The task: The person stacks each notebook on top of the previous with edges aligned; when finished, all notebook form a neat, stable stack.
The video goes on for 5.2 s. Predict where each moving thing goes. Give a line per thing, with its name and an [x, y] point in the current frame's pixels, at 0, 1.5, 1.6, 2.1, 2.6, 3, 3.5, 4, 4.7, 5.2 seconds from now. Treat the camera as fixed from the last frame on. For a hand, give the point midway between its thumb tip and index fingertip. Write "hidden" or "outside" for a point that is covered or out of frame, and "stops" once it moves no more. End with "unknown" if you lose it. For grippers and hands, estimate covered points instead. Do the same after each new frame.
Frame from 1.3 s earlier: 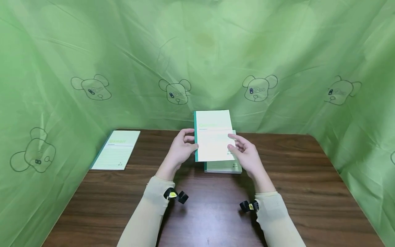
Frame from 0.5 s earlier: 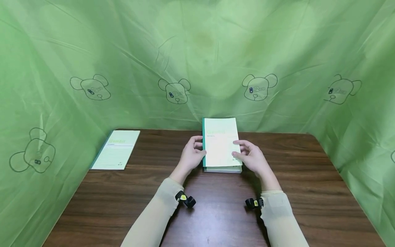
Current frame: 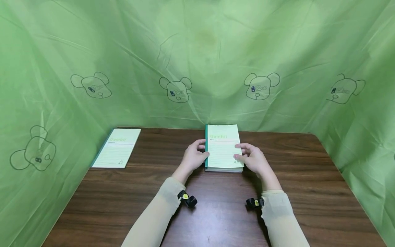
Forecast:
left hand: [207, 147] [207, 151] [207, 152] [207, 152] [207, 152] [207, 152] [207, 152] [206, 151] [167, 146] [113, 144]
right hand: [234, 151] [237, 152] [237, 152] [237, 154] [237, 154] [236, 155] [236, 155] [231, 150] [189, 158] [169, 156]

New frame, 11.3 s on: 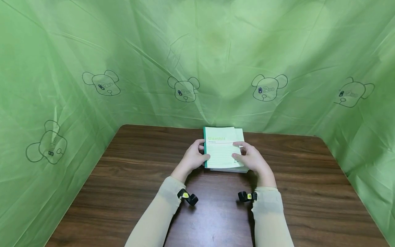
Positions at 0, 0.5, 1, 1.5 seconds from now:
pale green notebook with dark green spine: [221, 147] [224, 147] [229, 148] [229, 149]
right hand: [233, 150] [237, 149] [242, 152] [243, 152]

